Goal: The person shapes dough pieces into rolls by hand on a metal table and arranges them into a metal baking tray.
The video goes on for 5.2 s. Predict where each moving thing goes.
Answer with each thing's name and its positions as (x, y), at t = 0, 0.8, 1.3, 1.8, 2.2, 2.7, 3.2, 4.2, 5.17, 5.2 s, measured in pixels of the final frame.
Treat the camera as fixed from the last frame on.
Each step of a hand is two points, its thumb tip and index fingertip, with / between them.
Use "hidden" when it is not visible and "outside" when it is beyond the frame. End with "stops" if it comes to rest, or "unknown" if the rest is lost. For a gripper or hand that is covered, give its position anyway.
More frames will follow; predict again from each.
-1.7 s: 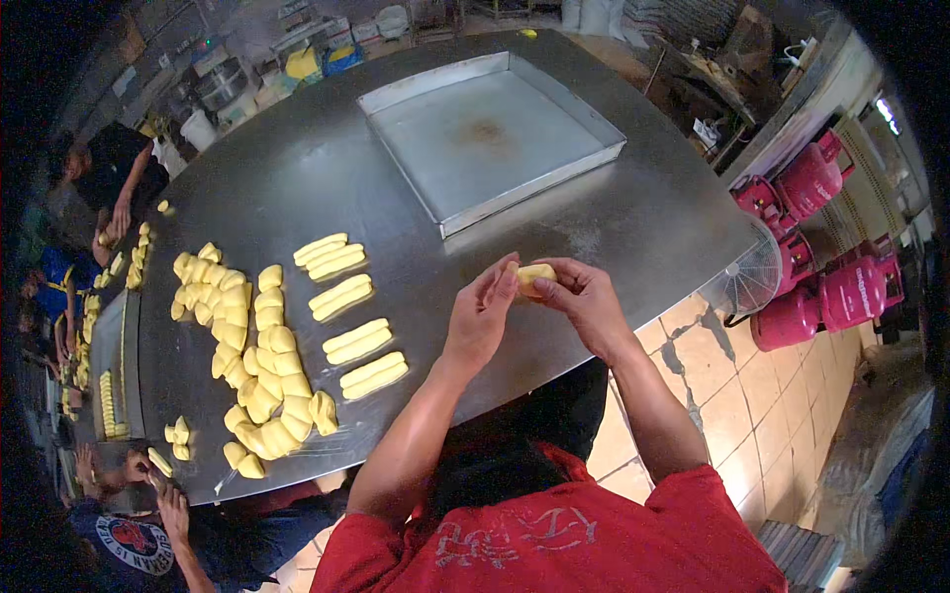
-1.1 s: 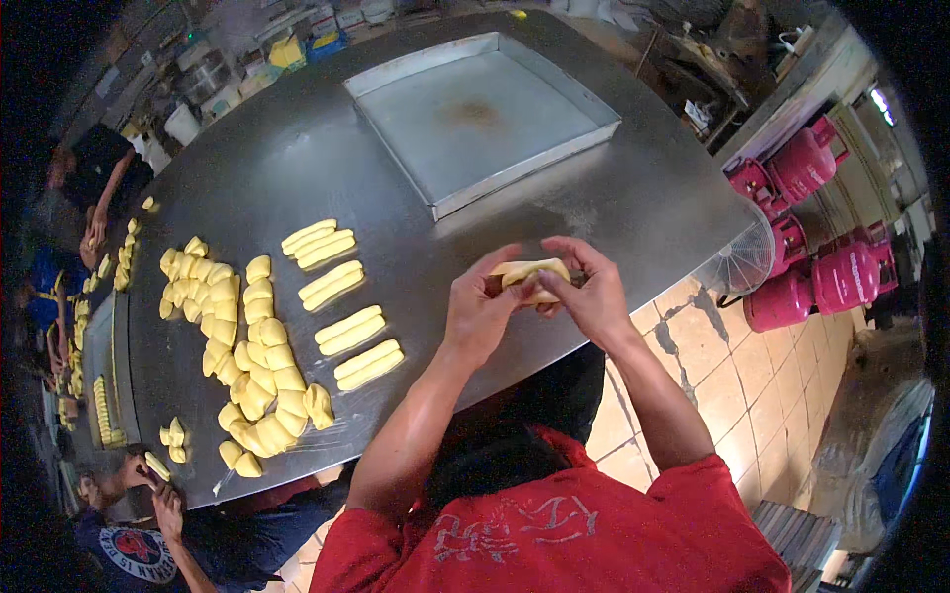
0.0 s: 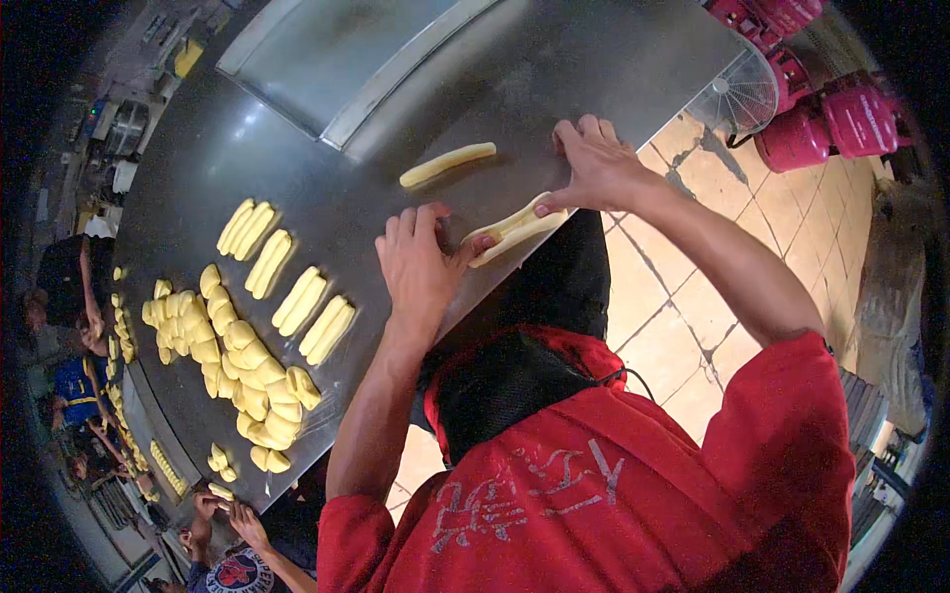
yellow dough strip: (447, 162) (447, 162) (447, 162) (447, 162) (447, 162) (447, 162) (450, 165) (490, 170) (233, 189) (233, 189)
yellow dough strip: (515, 230) (518, 224) (523, 223) (519, 225) (517, 222) (515, 211) (510, 215) (511, 175) (240, 197) (240, 197)
left hand: (484, 241)/(443, 214) (490, 217)/(441, 209) (514, 235)/(465, 203) (497, 222)/(454, 206) (503, 215)/(456, 193) (487, 214)/(444, 197) (420, 189)/(408, 167) (477, 191)/(470, 183) (288, 301)/(294, 275) (276, 304)/(283, 279)
right hand: (549, 212)/(567, 141) (547, 188)/(574, 129) (565, 219)/(573, 144) (536, 215)/(566, 132) (516, 216)/(552, 134) (533, 187)/(561, 134) (495, 155)/(498, 138) (544, 156)/(529, 137) (404, 67)/(403, 61) (467, 64)/(467, 57)

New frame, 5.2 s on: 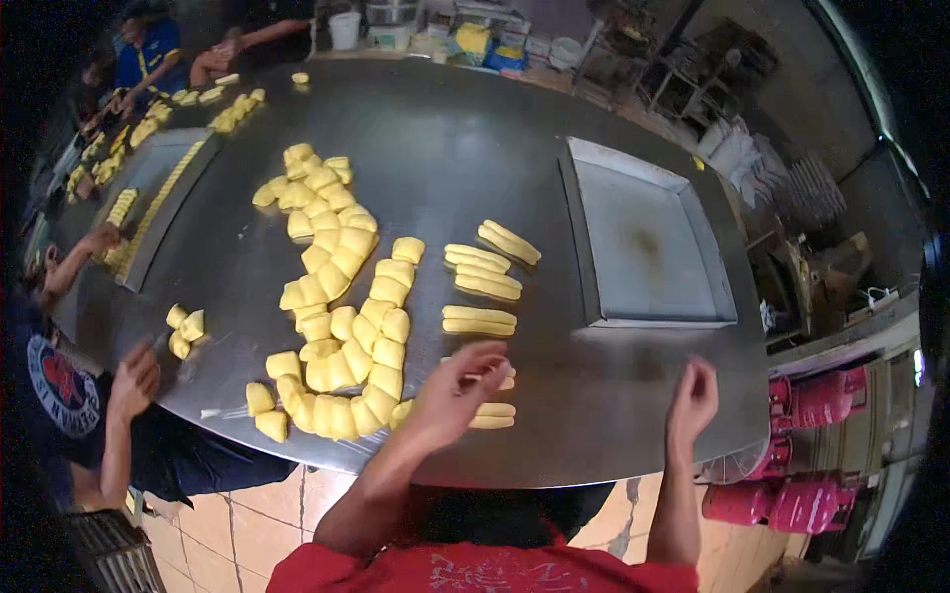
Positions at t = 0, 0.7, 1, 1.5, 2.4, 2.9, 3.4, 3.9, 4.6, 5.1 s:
flattened cardboard sheet: hidden hidden hidden hidden hidden (464, 550) (440, 533) outside outside outside
left hand: (508, 373)/(505, 352) (544, 427)/(543, 401) (496, 490)/(505, 456) (469, 522)/(484, 485) (514, 518)/(547, 476) (511, 506)/(546, 464) (504, 461)/(552, 439) (493, 436)/(546, 418) (509, 459)/(557, 437) (508, 469)/(562, 446)
right hand: (687, 368)/(688, 362) outside outside outside outside (440, 525)/(478, 521) (432, 546)/(443, 540) outside outside outside

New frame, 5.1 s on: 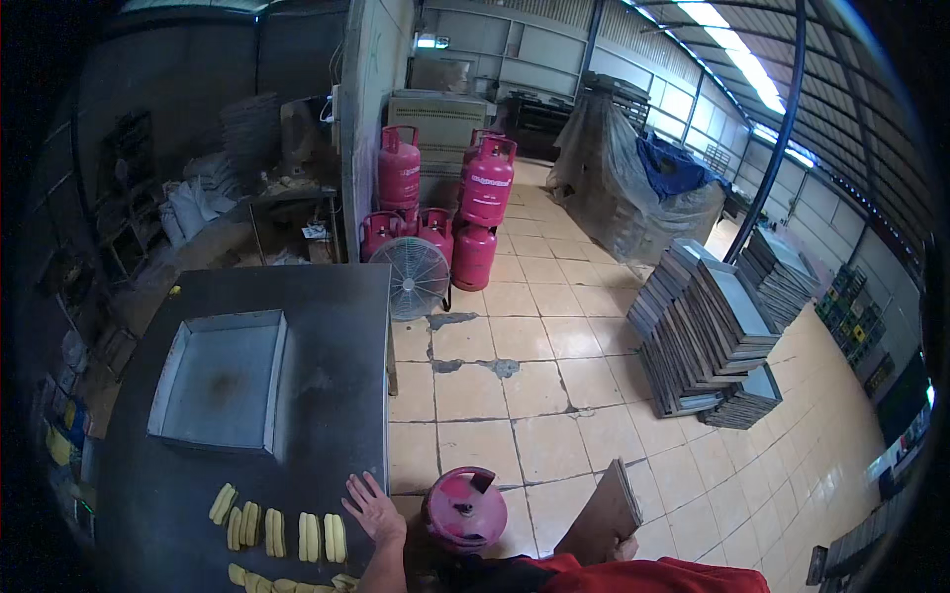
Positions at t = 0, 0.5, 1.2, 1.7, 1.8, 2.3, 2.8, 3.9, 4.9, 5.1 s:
flattened cardboard sheet: (603, 516) (601, 508) (575, 418) (476, 365) (471, 388) (470, 377) (467, 372) stops
left hand: (390, 511)/(364, 475) (386, 507)/(362, 477) (391, 501)/(361, 480) (384, 510)/(355, 498) (386, 508)/(356, 496) (389, 518)/(355, 504) (385, 512)/(359, 491) (500, 588)/outside (468, 517)/(466, 522) (475, 484)/(471, 490)
right hand: (611, 522)/(617, 518) (609, 525)/(616, 519) (594, 412)/(610, 401) (471, 325)/(469, 315) (466, 351)/(468, 331) (454, 408)/(442, 384) (442, 386)/(443, 382) (444, 517)/(450, 514) (476, 446)/(481, 449) (491, 431)/(498, 434)

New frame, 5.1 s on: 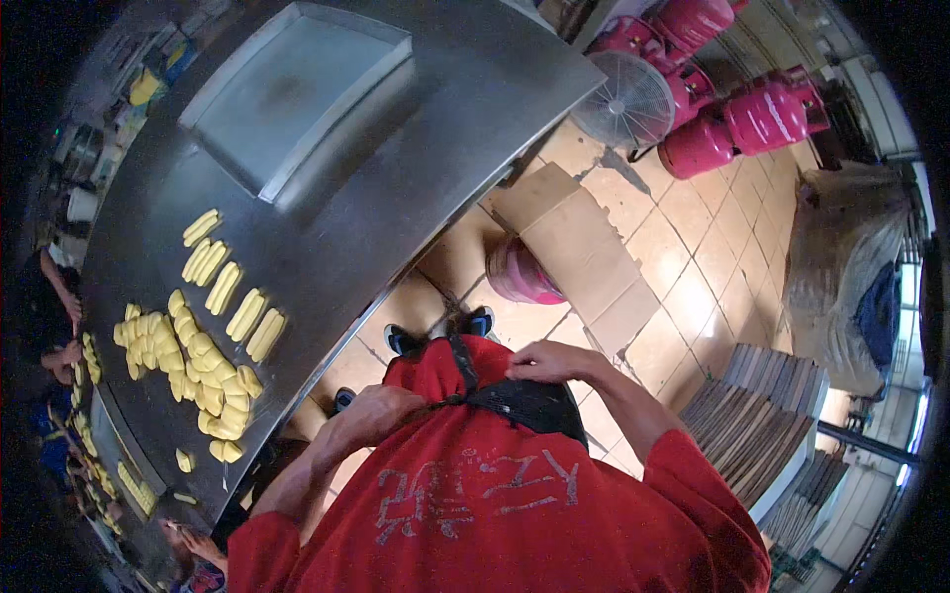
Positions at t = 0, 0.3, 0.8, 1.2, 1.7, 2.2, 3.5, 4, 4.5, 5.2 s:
square metal baking tray: (292, 96) (292, 96) (292, 96) (292, 96) (292, 96) (292, 96) (351, 110) (300, 131) (300, 131) (362, 121)
pair of yellow dough rolls: (266, 335) (266, 335) (266, 335) (266, 335) (266, 335) (266, 335) (266, 335) (266, 335) (244, 313) (473, 98)
left hand: (422, 420)/(418, 414) (442, 413)/(441, 408) (513, 403)/(497, 397) (479, 413)/(481, 401) (378, 423)/(378, 416) (381, 417)/(381, 406) (302, 310)/(302, 308) (233, 391)/(235, 385) (236, 334)/(237, 325) (338, 234)/(300, 229)
right hand: (506, 376)/(514, 378) (535, 385)/(534, 389) (538, 435)/(519, 421) (535, 417)/(530, 412) (426, 414)/(422, 402) (415, 406)/(414, 398) (458, 149)/(449, 140) (297, 311)/(278, 298) (248, 301)/(243, 292) (471, 94)/(468, 86)

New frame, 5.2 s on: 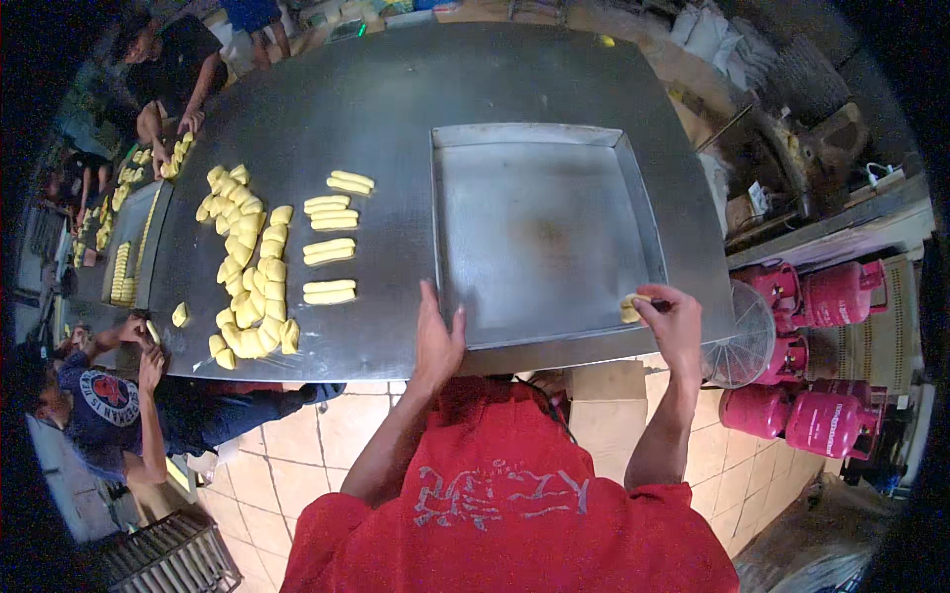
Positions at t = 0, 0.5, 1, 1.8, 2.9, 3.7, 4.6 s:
pair of yellow dough rolls: (634, 308) (525, 292) (506, 319) (513, 336) (494, 332) stops
pair of yellow dough rolls: (330, 292) (330, 292) (330, 292) (330, 292) (322, 291) (497, 302) (491, 312)
left hand: (453, 309)/(429, 276) (488, 297)/(492, 286) (468, 321)/(470, 303) (480, 337)/(484, 330) (289, 316)/(283, 302) (459, 311)/(471, 289) (463, 308)/(467, 285)
right hand: (635, 301)/(638, 290) (556, 285)/(550, 271) (537, 311)/(529, 303) (532, 328)/(517, 320) (340, 285)/(341, 273) (525, 294)/(516, 286) (521, 303)/(518, 293)

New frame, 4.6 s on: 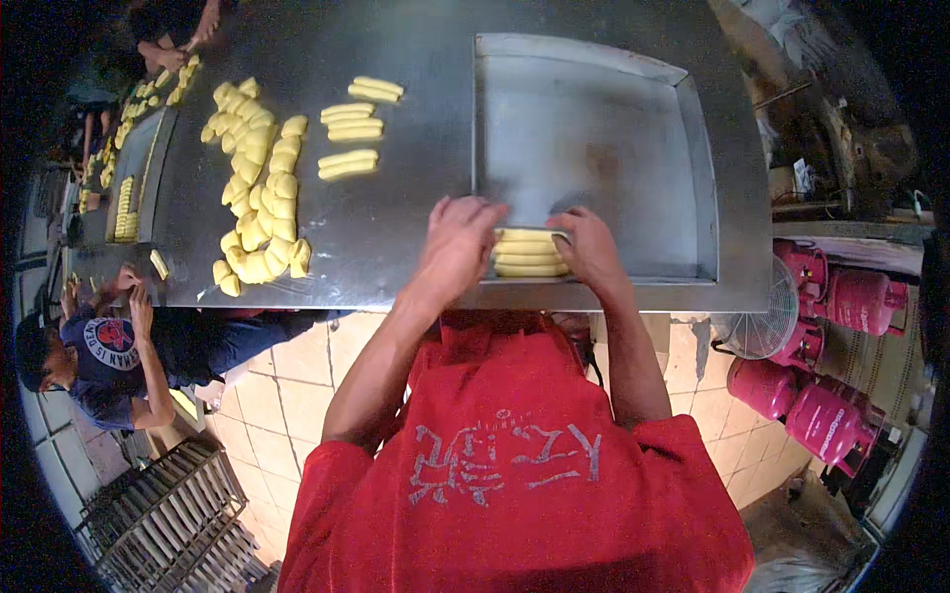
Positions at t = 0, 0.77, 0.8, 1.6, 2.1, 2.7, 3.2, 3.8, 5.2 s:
pair of yellow dough rolls: (528, 242) (508, 237) (508, 237) (508, 237) (508, 237) (508, 237) (513, 243) (529, 241) (529, 241)
pair of yellow dough rolls: (347, 163) (347, 163) (347, 163) (347, 163) (347, 163) (347, 163) (347, 163) (347, 163) (535, 191)
left hand: (496, 234)/(503, 209) (419, 351)/(415, 346) (417, 345)/(411, 341) (371, 355)/(380, 355) (371, 385)/(392, 381) (377, 363)/(387, 371) (327, 262)/(329, 278) (337, 274)/(345, 271) (501, 193)/(504, 168)
right hand: (560, 234)/(557, 222) (455, 353)/(452, 342) (455, 355)/(451, 344) (519, 339)/(521, 333) (555, 384)/(549, 386) (563, 385)/(560, 386) (525, 233)/(516, 226) (495, 164)/(491, 144) (567, 190)/(563, 178)

